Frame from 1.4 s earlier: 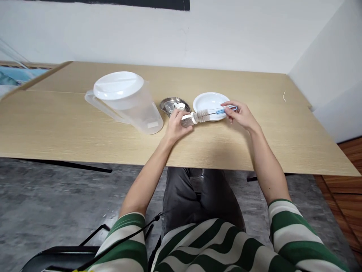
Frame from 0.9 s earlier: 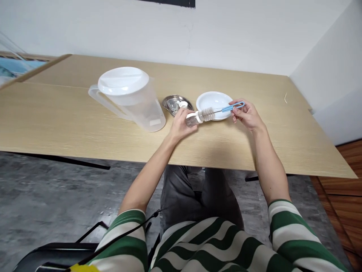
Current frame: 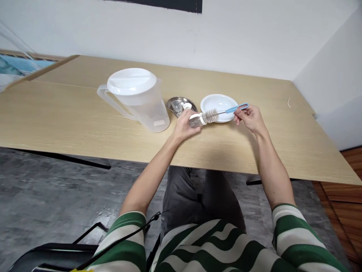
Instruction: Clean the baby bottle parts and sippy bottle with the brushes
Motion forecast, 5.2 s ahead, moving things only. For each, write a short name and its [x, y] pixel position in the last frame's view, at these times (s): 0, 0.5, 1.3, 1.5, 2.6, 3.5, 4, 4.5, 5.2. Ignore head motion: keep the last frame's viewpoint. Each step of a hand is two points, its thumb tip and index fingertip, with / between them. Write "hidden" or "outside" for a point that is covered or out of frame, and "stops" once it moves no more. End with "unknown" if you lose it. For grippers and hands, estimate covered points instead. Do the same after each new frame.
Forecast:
large bottle brush with blue handle: [217, 114] [216, 117] [222, 115] [224, 115] [217, 119] [219, 116] stops
left hand: [200, 126]/[199, 117] [199, 129]/[197, 111] [201, 129]/[200, 112] [202, 129]/[201, 110] [198, 130]/[204, 113] [199, 130]/[201, 111] [200, 135]/[204, 117] [202, 130]/[203, 111] [199, 132]/[202, 111]
right hand: [235, 111]/[235, 113] [230, 118]/[231, 112] [240, 107]/[241, 110] [241, 106]/[242, 110] [228, 117]/[227, 112] [228, 116]/[227, 117] [232, 118]/[229, 119] [233, 115]/[230, 117] [236, 118]/[234, 116]

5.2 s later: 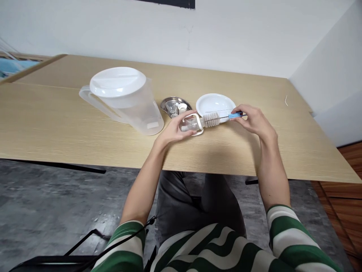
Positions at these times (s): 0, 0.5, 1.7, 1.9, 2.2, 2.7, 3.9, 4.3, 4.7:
large bottle brush with blue handle: [218, 119] [220, 118] [217, 117] [216, 116] [215, 115] [215, 118] [211, 126] [208, 124] [207, 123]
left hand: [196, 133]/[198, 112] [196, 133]/[198, 113] [194, 131]/[196, 111] [194, 130]/[195, 110] [194, 131]/[195, 111] [194, 133]/[195, 113] [200, 135]/[199, 119] [200, 134]/[198, 118] [200, 132]/[197, 117]
right hand: [234, 118]/[231, 116] [233, 119]/[232, 117] [244, 103]/[244, 112] [240, 107]/[244, 108] [239, 110]/[243, 109] [235, 109]/[232, 113] [222, 122]/[227, 128] [220, 121]/[223, 127] [217, 120]/[219, 125]

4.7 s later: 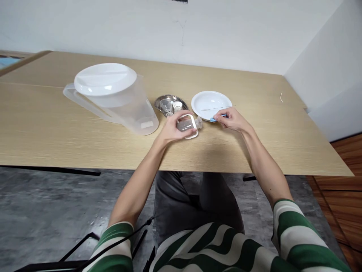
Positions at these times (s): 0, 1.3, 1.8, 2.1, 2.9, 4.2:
clear sippy bottle with white handles: [187, 125] [188, 127] [186, 127] [187, 129] [191, 132] [189, 126]
large bottle brush with blue handle: [202, 122] [207, 125] [212, 123] [214, 125] [217, 125] [218, 122]
left hand: [195, 131]/[192, 115] [198, 134]/[193, 118] [195, 133]/[190, 117] [196, 136]/[193, 121] [199, 140]/[197, 125] [197, 131]/[193, 116]
right hand: [213, 118]/[215, 123] [207, 114]/[214, 124] [215, 112]/[222, 124] [216, 112]/[224, 124] [220, 110]/[227, 124] [225, 110]/[230, 120]

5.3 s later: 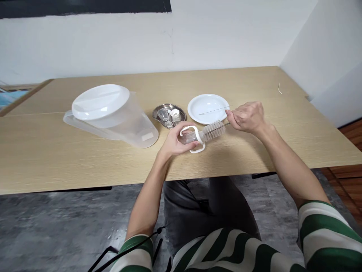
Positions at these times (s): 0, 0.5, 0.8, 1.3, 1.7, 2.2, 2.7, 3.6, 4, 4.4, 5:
clear sippy bottle with white handles: [191, 138] [191, 136] [192, 138] [193, 137] [194, 139] [194, 140] [198, 145] [200, 144] [200, 145] [200, 143] [203, 147]
large bottle brush with blue handle: [223, 126] [222, 127] [225, 128] [226, 127] [226, 129] [223, 132] [226, 136] [228, 136] [230, 135] [232, 136] [231, 132]
left hand: [198, 143]/[194, 127] [199, 141]/[194, 126] [200, 145]/[196, 129] [201, 145]/[198, 120] [204, 148]/[200, 122] [204, 148]/[203, 134] [204, 151]/[205, 141] [206, 152]/[206, 141] [207, 152]/[207, 141] [208, 149]/[206, 139] [210, 153]/[209, 143]
right hand: [225, 112]/[236, 123] [226, 114]/[235, 125] [227, 113]/[240, 125] [229, 115]/[239, 125] [228, 116]/[240, 125] [226, 121]/[240, 130] [227, 124]/[241, 132] [228, 124]/[245, 131] [232, 123]/[247, 132] [234, 125]/[250, 134] [230, 120]/[250, 126]

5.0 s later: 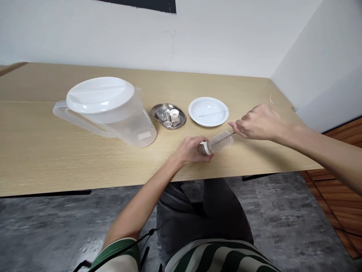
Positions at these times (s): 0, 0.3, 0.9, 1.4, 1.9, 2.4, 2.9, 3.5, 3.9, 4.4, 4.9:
clear sippy bottle with white handles: [203, 149] [201, 145] [204, 152] [202, 147] [203, 150] [202, 146] [203, 150] [202, 148] [202, 148] [200, 145] [199, 138]
large bottle brush with blue handle: [231, 135] [232, 143] [240, 139] [245, 141] [252, 140] [253, 140] [248, 139] [255, 141] [252, 138] [262, 127] [273, 105]
left hand: [209, 155]/[209, 145] [209, 152]/[208, 141] [209, 159]/[212, 148] [211, 154]/[209, 143] [209, 158]/[210, 147] [210, 152]/[208, 141] [209, 157]/[209, 146] [210, 155]/[209, 144] [211, 156]/[210, 145] [208, 153]/[205, 140] [209, 149]/[201, 127]
right hand: [232, 124]/[249, 130] [234, 129]/[252, 135] [233, 129]/[251, 133] [238, 131]/[254, 135] [236, 133]/[254, 135] [239, 132]/[259, 137] [241, 128]/[255, 135] [246, 131]/[264, 140] [245, 127]/[263, 136] [265, 114]/[288, 126] [277, 117]/[281, 126]

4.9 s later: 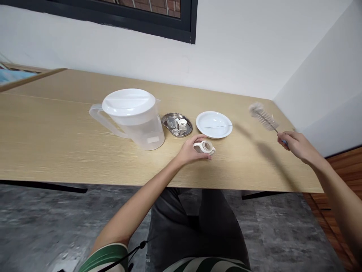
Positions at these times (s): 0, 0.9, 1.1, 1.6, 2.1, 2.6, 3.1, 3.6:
large bottle brush with blue handle: [271, 125] [240, 127] stops
left hand: [211, 159]/[206, 138] [209, 153]/[204, 141] [209, 152]/[204, 141] [206, 154]/[203, 140] stops
right hand: [277, 135]/[282, 145] [239, 136]/[238, 138] [237, 135]/[237, 134] [240, 130]/[242, 130] [241, 128]/[242, 137] [212, 145]/[215, 144] [210, 147]/[212, 147] [210, 147]/[213, 148]

